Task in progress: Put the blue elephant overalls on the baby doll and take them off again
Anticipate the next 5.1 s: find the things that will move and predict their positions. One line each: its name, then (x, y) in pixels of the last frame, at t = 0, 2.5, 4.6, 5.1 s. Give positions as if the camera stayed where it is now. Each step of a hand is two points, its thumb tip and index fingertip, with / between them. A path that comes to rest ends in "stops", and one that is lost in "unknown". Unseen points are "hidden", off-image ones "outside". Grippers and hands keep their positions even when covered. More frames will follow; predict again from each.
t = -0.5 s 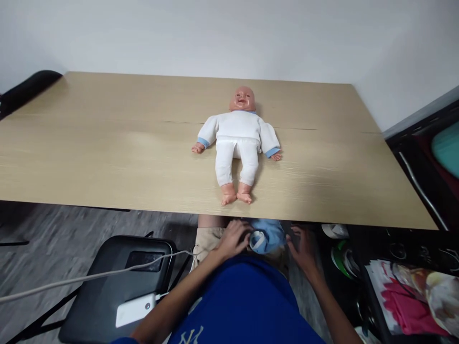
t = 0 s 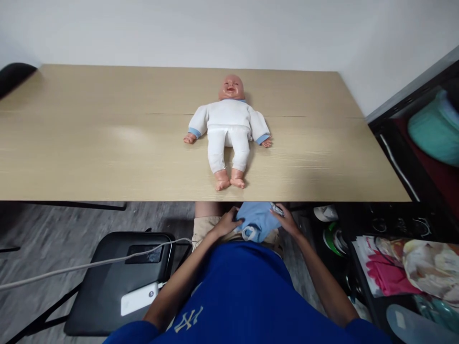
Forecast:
blue elephant overalls: (257, 221) (231, 111) (249, 125) (232, 172)
left hand: (243, 220)/(241, 213) (233, 84)/(231, 88) (226, 147)/(220, 150) (221, 175)/(221, 171)
right hand: (267, 209)/(270, 209) (249, 128)/(249, 118) (259, 126)/(235, 127) (228, 182)/(229, 173)

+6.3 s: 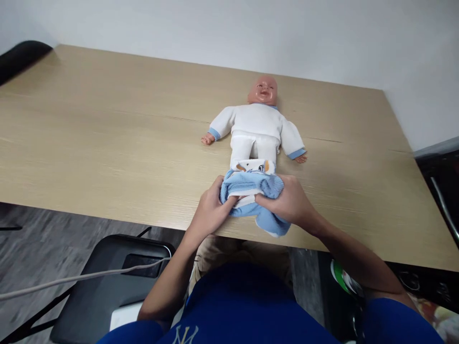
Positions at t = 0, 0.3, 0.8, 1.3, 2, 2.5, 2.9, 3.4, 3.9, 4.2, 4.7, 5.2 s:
blue elephant overalls: (254, 194) (246, 199) (245, 200) (249, 179) (261, 185) (271, 184) (269, 187) (270, 186) (270, 181) (273, 179) (271, 177) (269, 192)
left hand: (238, 193)/(232, 190) (235, 198)/(229, 195) (233, 198)/(234, 188) (233, 179)/(233, 177) (268, 178)/(263, 162) (274, 181)/(272, 169) (274, 184)/(276, 180) (274, 187)/(272, 184) (271, 186)/(273, 178) (269, 190)/(271, 180) (267, 189)/(271, 176) (273, 190)/(278, 183)
right hand: (254, 194)/(266, 195) (248, 198)/(251, 196) (250, 202)/(246, 187) (249, 189)/(253, 182) (277, 178)/(272, 167) (290, 175)/(283, 177) (287, 196)/(284, 196) (285, 195)/(282, 194) (284, 179)/(277, 180) (289, 177)/(279, 175) (278, 191)/(271, 171) (270, 200)/(270, 191)

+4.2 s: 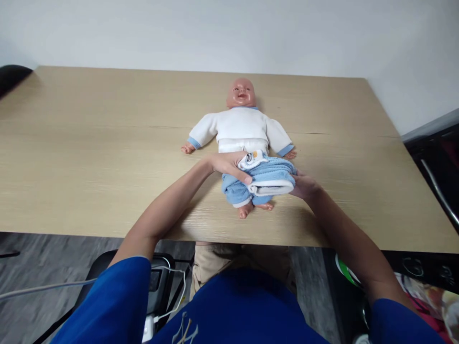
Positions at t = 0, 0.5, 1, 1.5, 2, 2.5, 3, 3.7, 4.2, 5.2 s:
blue elephant overalls: (260, 179) (258, 177) (257, 193) (259, 198) (253, 202) (255, 201) (254, 200) (256, 201) (256, 192) (244, 177)
left hand: (253, 191)/(259, 180) (253, 190)/(258, 176) (259, 190)/(266, 182) (249, 191)/(262, 179) (245, 196)/(258, 178) (247, 199)/(262, 181) (244, 197)/(262, 177) (247, 202)/(262, 174) (247, 202)/(262, 176) (224, 162)/(223, 163)
right hand: (275, 175)/(267, 174) (265, 190)/(258, 171) (258, 201)/(259, 191) (267, 207)/(269, 198) (257, 208)/(256, 198) (263, 206)/(262, 197) (261, 205)/(259, 198) (258, 207)/(264, 198) (263, 203)/(275, 190) (264, 161)/(263, 163)

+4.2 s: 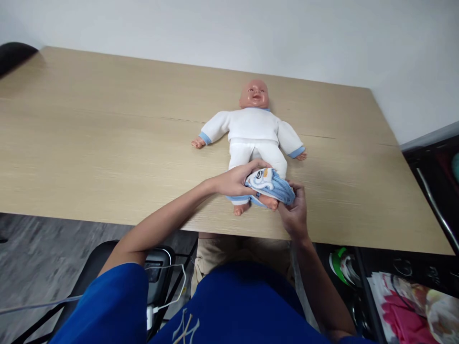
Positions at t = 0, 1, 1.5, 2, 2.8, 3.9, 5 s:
baby doll in white clothes: (253, 141) (253, 141) (253, 148) (254, 145) (253, 148) (256, 149) (256, 151)
blue elephant overalls: (265, 187) (254, 173) (253, 178) (252, 165) (253, 164) stops
left hand: (258, 196)/(272, 173) (237, 157)/(234, 158) (239, 157)/(233, 161) (243, 136)/(232, 142) (235, 138)/(235, 145) (235, 142)/(228, 147) (237, 137)/(233, 142)
right hand: (271, 199)/(283, 187) (275, 158)/(272, 161) (273, 162)/(269, 164) (268, 141)/(273, 145) (279, 142)/(273, 145) (280, 148)/(281, 149) (280, 143)/(272, 143)

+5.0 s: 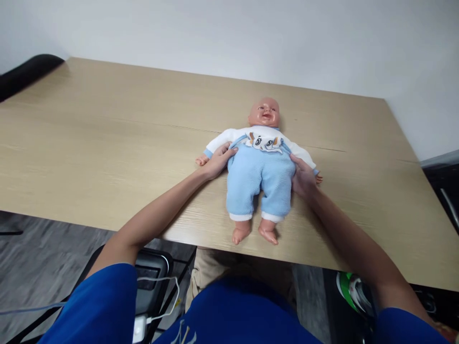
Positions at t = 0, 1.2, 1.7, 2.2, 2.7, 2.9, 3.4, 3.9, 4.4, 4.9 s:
left hand: (241, 148)/(237, 151) (239, 156)/(229, 158) (227, 150)/(225, 158) unknown

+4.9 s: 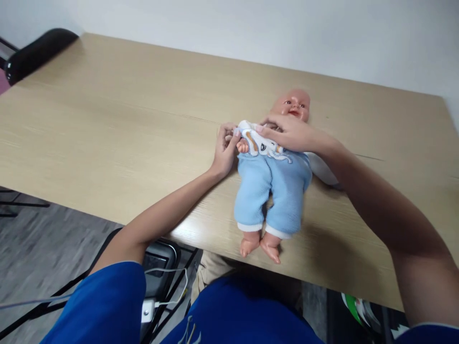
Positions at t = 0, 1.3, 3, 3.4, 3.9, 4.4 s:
right hand: (249, 137)/(259, 135) (277, 128)/(277, 135) (278, 126)/(279, 127) (288, 137)/(295, 137) (306, 153)/(310, 144) (331, 179)/(349, 165)

